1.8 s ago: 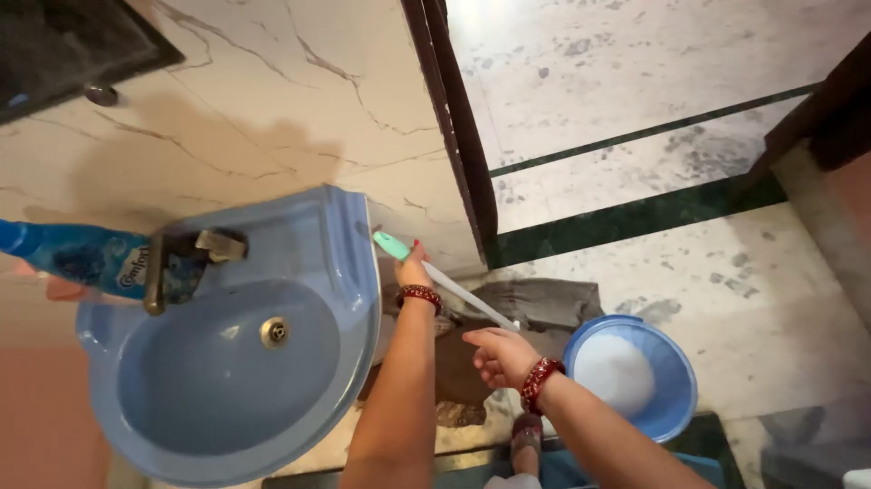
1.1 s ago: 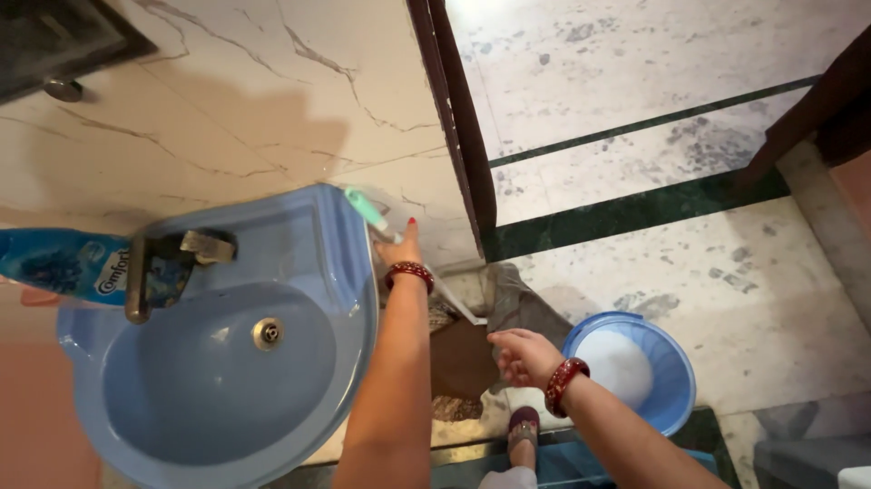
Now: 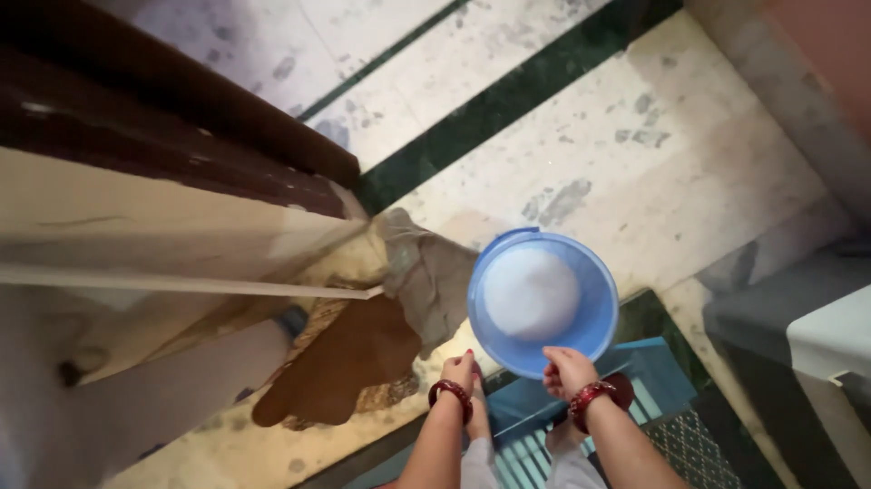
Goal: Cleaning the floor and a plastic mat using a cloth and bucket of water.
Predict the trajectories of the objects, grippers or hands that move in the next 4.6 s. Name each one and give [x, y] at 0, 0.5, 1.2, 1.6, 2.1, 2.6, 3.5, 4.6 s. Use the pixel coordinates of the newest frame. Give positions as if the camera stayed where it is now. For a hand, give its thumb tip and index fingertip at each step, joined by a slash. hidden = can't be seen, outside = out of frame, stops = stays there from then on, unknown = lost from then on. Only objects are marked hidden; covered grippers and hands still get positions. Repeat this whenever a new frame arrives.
small light-blue bucket with handle: [542, 303] [542, 303] [526, 311] [532, 349] [570, 458] outside outside outside
left hand: [470, 348]/[476, 363] [459, 341]/[486, 342] [486, 369]/[499, 368] [484, 354]/[505, 364] [592, 461]/[591, 475] outside outside outside
right hand: [547, 348]/[542, 349] [551, 333]/[543, 334] [507, 341]/[536, 323] [508, 386]/[533, 372] outside outside outside outside

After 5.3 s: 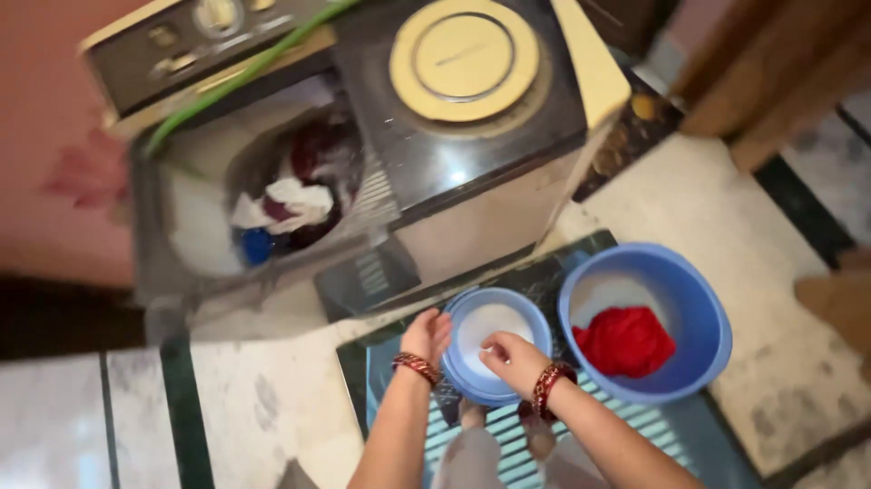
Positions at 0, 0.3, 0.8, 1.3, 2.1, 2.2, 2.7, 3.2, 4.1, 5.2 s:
floor squeegee with white and mint-green handle: outside outside outside outside outside outside outside outside outside [266, 351]
grey floor cloth: [295, 477] [295, 477] [295, 477] [295, 477] [295, 477] outside outside outside [197, 473] [206, 326]
left hand: [428, 311]/[439, 310] [362, 400]/[376, 390] outside outside outside outside outside outside outside outside
right hand: [482, 357]/[485, 350] [435, 371]/[436, 361] outside outside outside outside outside outside outside [284, 366]/[288, 371]

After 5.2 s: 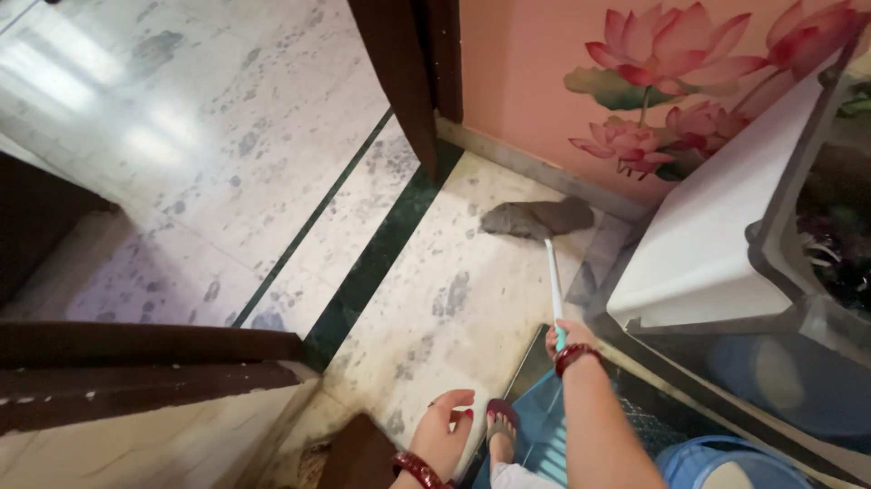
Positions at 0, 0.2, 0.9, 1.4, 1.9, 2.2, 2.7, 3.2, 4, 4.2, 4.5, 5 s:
floor squeegee with white and mint-green handle: [555, 289] [546, 315] [459, 413] [404, 451] outside outside outside outside outside outside outside outside
grey floor cloth: [538, 217] [549, 237] [479, 286] [363, 319] [394, 361] [441, 382] [477, 408] [473, 346] outside outside outside outside
left hand: [467, 416]/[471, 394] [468, 417]/[471, 397] outside/[376, 469] outside outside outside outside outside outside outside outside outside
right hand: [556, 317]/[555, 325] [535, 345]/[534, 349] [442, 467]/[453, 465] outside/[457, 472] outside outside outside outside outside outside outside outside

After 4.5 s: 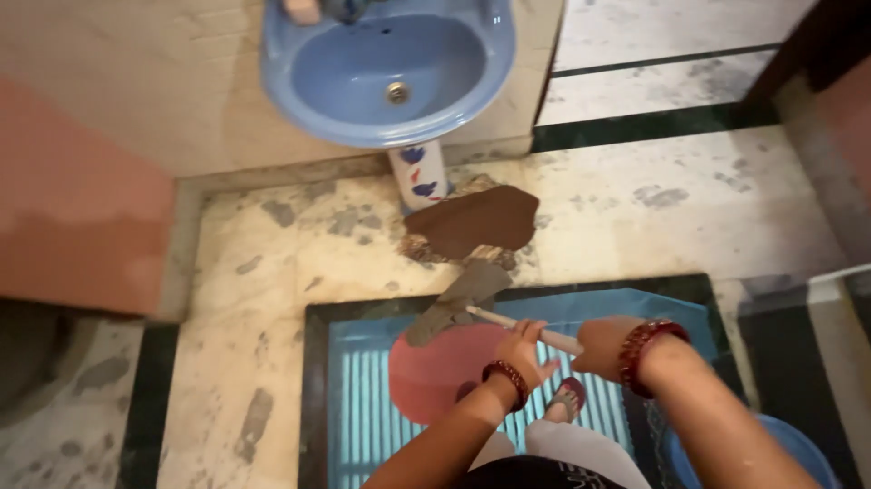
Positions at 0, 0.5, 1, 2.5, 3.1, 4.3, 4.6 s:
floor squeegee with white and mint-green handle: [533, 331] [474, 340] [402, 232] [629, 128] [630, 126] outside outside
grey floor cloth: [459, 300] [371, 357] [470, 442] [528, 331] [499, 330] [514, 269] [520, 240]
left hand: [555, 364]/[546, 325] [490, 343]/[491, 325] [440, 242]/[426, 240] [463, 359]/[457, 351] [442, 332]/[446, 329] [478, 187]/[474, 187] [586, 237]/[582, 238]
right hand: [580, 365]/[595, 364] [519, 348]/[523, 342] [479, 354]/[473, 292] [584, 230]/[614, 252] [570, 231]/[597, 261] [689, 367]/[687, 362] [780, 438]/[771, 439]

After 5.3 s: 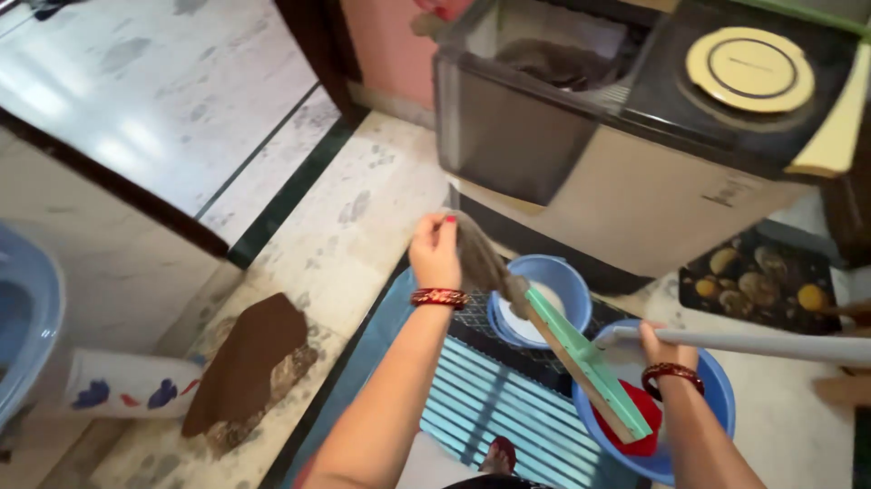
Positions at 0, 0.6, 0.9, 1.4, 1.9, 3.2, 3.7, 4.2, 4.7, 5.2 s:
floor squeegee with white and mint-green handle: [742, 344] [807, 473] outside outside outside outside outside outside outside [740, 81]
grey floor cloth: [485, 261] [533, 301] [531, 267] [558, 307] stops
left hand: [448, 220]/[448, 219] [581, 217]/[577, 218] [621, 243]/[607, 225] outside outside outside outside outside outside outside
right hand: [641, 324]/[645, 323] [706, 387]/[706, 386] [748, 451]/[745, 449] outside outside outside outside outside outside [786, 44]/[788, 41]

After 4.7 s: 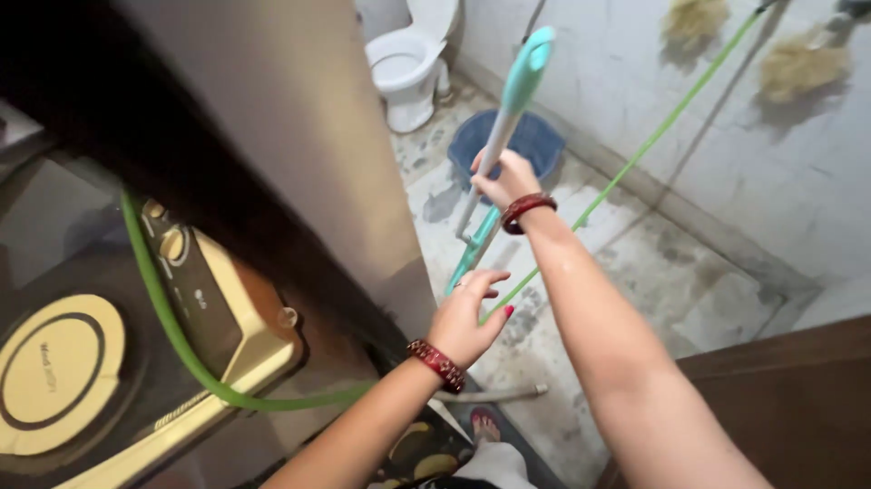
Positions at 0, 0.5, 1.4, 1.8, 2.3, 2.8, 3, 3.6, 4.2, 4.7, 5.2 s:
floor squeegee with white and mint-green handle: [490, 160] [450, 245] [441, 297] [424, 321] [424, 321] hidden hidden hidden hidden hidden hidden
left hand: [508, 309]/[506, 277] [483, 326]/[483, 301] [448, 398]/[444, 375] outside outside outside outside outside outside outside outside
right hand: [475, 176]/[478, 165] [440, 240]/[447, 235] [424, 256]/[422, 252] [389, 367]/[404, 336] outside outside outside outside outside outside outside

